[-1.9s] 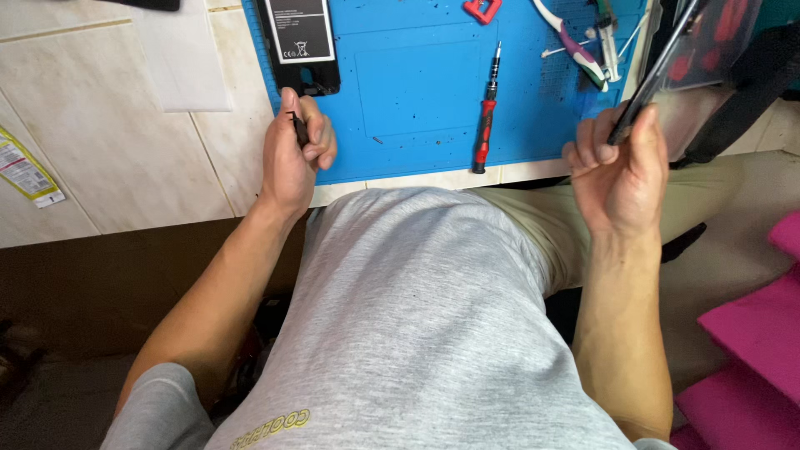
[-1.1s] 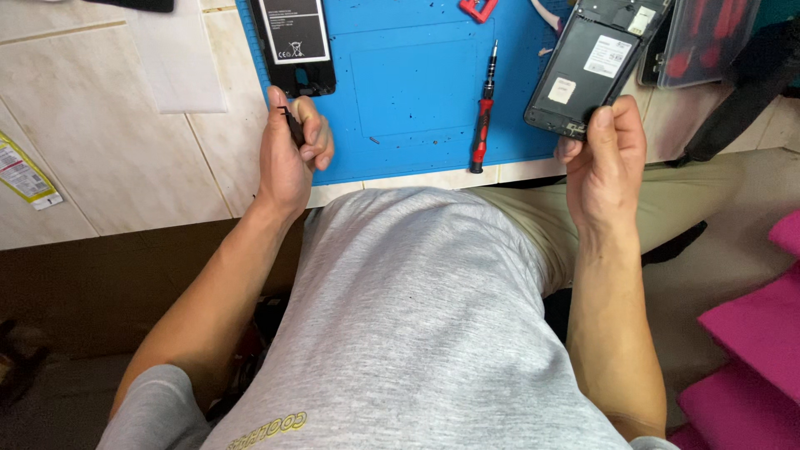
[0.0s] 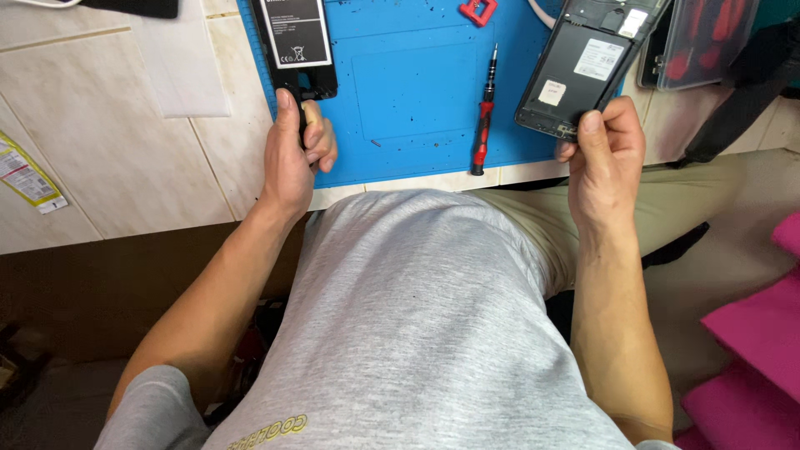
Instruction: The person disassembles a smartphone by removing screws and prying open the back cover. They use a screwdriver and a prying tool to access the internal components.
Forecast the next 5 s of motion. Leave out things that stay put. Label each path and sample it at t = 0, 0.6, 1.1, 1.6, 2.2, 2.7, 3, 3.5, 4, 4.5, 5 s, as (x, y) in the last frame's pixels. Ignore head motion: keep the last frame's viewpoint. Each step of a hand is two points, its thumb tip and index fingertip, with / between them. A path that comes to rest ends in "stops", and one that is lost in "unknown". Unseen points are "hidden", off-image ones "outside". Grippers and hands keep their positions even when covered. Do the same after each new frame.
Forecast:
black smartphone body with white stickers: (588, 63) (603, 49) (586, 53) (538, 62) (479, 80) (525, 54) (580, 40) (562, 46) (552, 50) (426, 107) (414, 120)
black curved tweezers: (301, 122) (232, 101) (262, 102) (285, 101) (341, 85) (289, 91) (262, 88) (249, 74) (249, 77) (303, 89) (346, 100)
left hand: (276, 94)/(311, 145) (199, 72)/(249, 130) (237, 71)/(275, 128) (272, 73)/(292, 126) (333, 82)/(339, 131) (263, 59)/(307, 119) (232, 60)/(295, 120) (218, 46)/(298, 91) (216, 40)/(284, 60) (356, 97)/(374, 84) (379, 96)/(380, 108)
right hand: (593, 112)/(587, 121) (605, 108)/(607, 122) (590, 111)/(593, 125) (547, 124)/(553, 136) (502, 141)/(497, 146) (539, 119)/(545, 116) (575, 103)/(585, 109) (559, 110)/(567, 115) (545, 111)/(560, 112) (456, 172)/(469, 162) (465, 124)/(463, 88)

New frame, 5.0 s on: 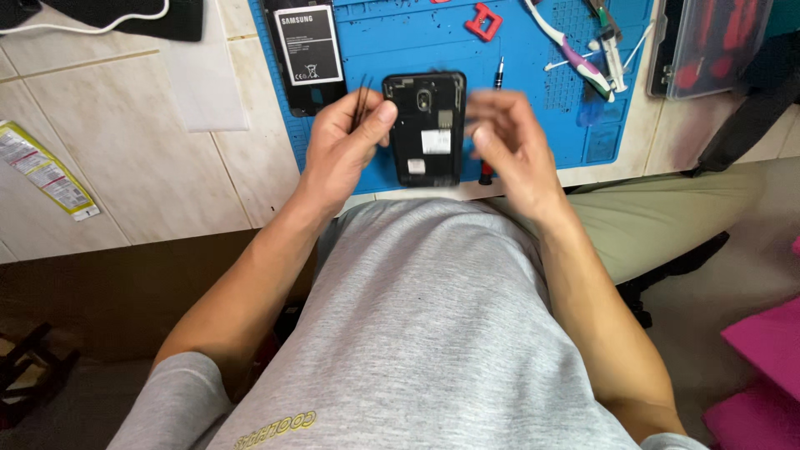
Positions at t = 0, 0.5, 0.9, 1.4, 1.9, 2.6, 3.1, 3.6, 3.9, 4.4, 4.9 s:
black smartphone body with white stickers: (426, 129) (449, 146) (435, 121) stops
black curved tweezers: (360, 110) (398, 118) (390, 97) (379, 92) (395, 97) (470, 96) (532, 59) (528, 46) (525, 52) stops
left hand: (391, 106)/(392, 118) (428, 119)/(424, 126) (411, 94)/(409, 109) (388, 98)/(390, 79) (409, 94)/(424, 97) (441, 85)/(471, 83) (404, 114)/(416, 113) (417, 142)/(416, 142) stops
right hand: (474, 132)/(472, 97) (471, 106)/(449, 73) (453, 91)/(457, 79) (449, 91)/(466, 65) (455, 89)/(472, 58) (465, 104)/(472, 86) (523, 69)/(526, 49) (522, 51)/(529, 39) (511, 56)/(524, 39) (508, 51)/(517, 42) (508, 49)/(517, 44)

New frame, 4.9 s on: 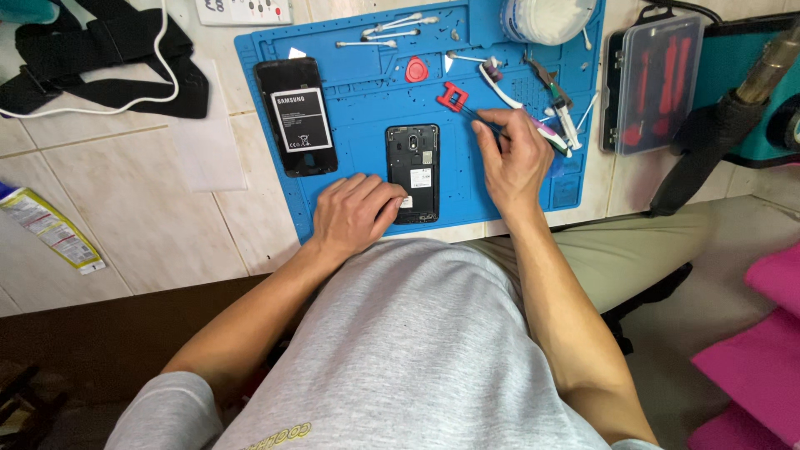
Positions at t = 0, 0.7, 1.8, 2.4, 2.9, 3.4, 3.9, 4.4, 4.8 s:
black curved tweezers: (486, 125) (485, 128) (483, 129) (482, 128) (480, 131) (477, 139) (478, 152) (477, 147) (488, 151)
right hand: (476, 121)/(483, 117) (479, 127)/(483, 123) (478, 127)/(482, 124) (478, 127)/(482, 123) (477, 133)/(483, 128) (475, 140)/(479, 137) (477, 153)/(482, 150) (473, 147)/(478, 144) (481, 149)/(487, 151)

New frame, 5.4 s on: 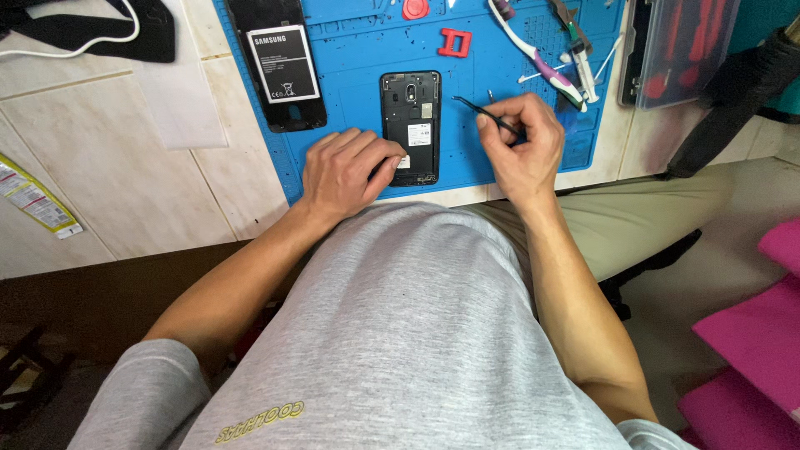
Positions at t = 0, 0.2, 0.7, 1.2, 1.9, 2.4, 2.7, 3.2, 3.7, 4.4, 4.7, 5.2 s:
black curved tweezers: (489, 116) (485, 135) (447, 149) (447, 148) (441, 149) (456, 149) (453, 149) (455, 151) (453, 147) (455, 142) (446, 142) (428, 153)
left hand: (399, 155)/(399, 155) (403, 164)/(397, 138) (407, 159)/(405, 150) (430, 140)/(432, 127) (425, 132)/(426, 131) (421, 126)/(420, 122) (423, 128)/(421, 123) (422, 132)/(418, 129) (421, 131)/(419, 129) (441, 142)/(441, 139) (432, 135)/(437, 136) (424, 131)/(430, 136)
right hand: (481, 114)/(488, 113) (473, 135)/(479, 132) (452, 156)/(450, 163) (452, 156)/(452, 161) (439, 162)/(438, 162) (448, 154)/(455, 143) (450, 154)/(450, 147) (454, 151)/(461, 151) (453, 149)/(461, 150) (455, 143)/(458, 134) (444, 147)/(446, 136) (446, 138)/(450, 110)

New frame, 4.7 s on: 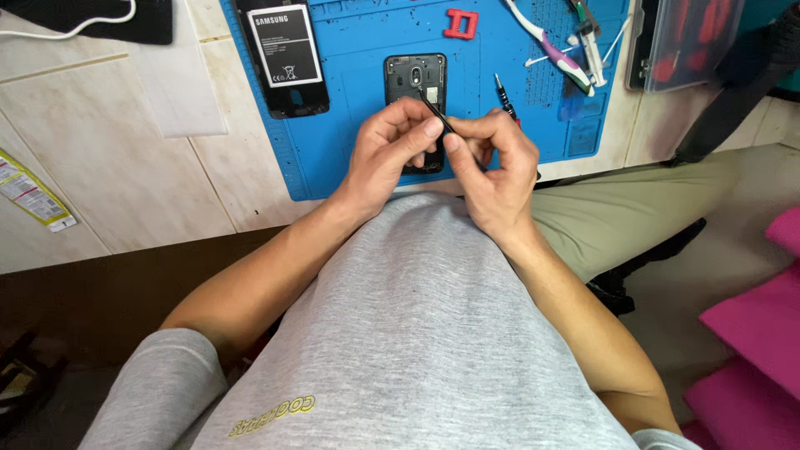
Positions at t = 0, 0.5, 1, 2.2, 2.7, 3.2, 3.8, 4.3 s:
black curved tweezers: (450, 129) (432, 141) (407, 170) (388, 97) (380, 112) (394, 120) (401, 113) (403, 108)
red and black precision screwdriver: (508, 105) (508, 105) (508, 105) (508, 105) (508, 105) (517, 148) (536, 147) (548, 112)
left hand: (436, 122)/(440, 124) (427, 118)/(433, 124) (418, 151)/(412, 163) (419, 99)/(419, 92) (411, 115)/(408, 112) (422, 119)/(420, 116) (427, 109)/(421, 104) (427, 100)/(423, 92)
right hand: (448, 134)/(450, 122) (451, 125)/(455, 95) (432, 130)/(431, 110) (430, 94)/(434, 95) (470, 122)/(473, 104) (505, 158)/(523, 141) (534, 144)/(546, 136) (540, 120)/(555, 113)

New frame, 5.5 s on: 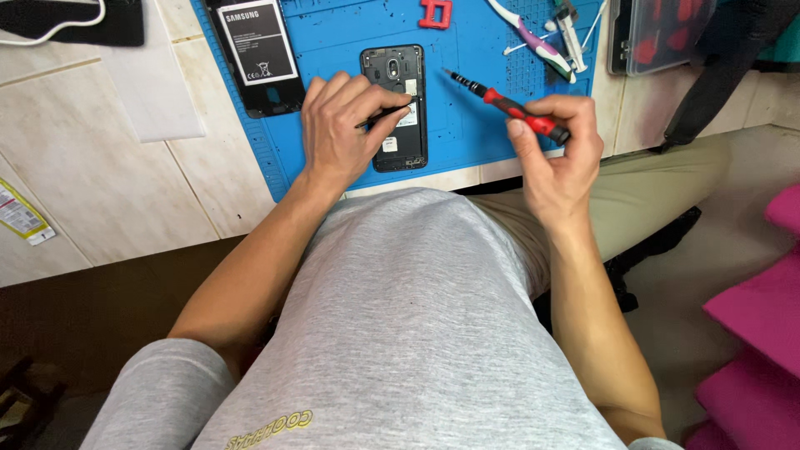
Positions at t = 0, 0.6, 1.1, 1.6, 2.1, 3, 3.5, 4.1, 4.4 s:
red and black precision screwdriver: (502, 104) (479, 118) (474, 116) (474, 118) (474, 116) (483, 108) stops
right hand: (516, 121)/(534, 109) (495, 127)/(509, 122) (490, 126)/(506, 121) (482, 122)/(494, 126) (489, 121)/(504, 119) (500, 110)/(517, 107) (501, 104)/(519, 102) (501, 107)/(519, 105) (497, 110)/(516, 107)

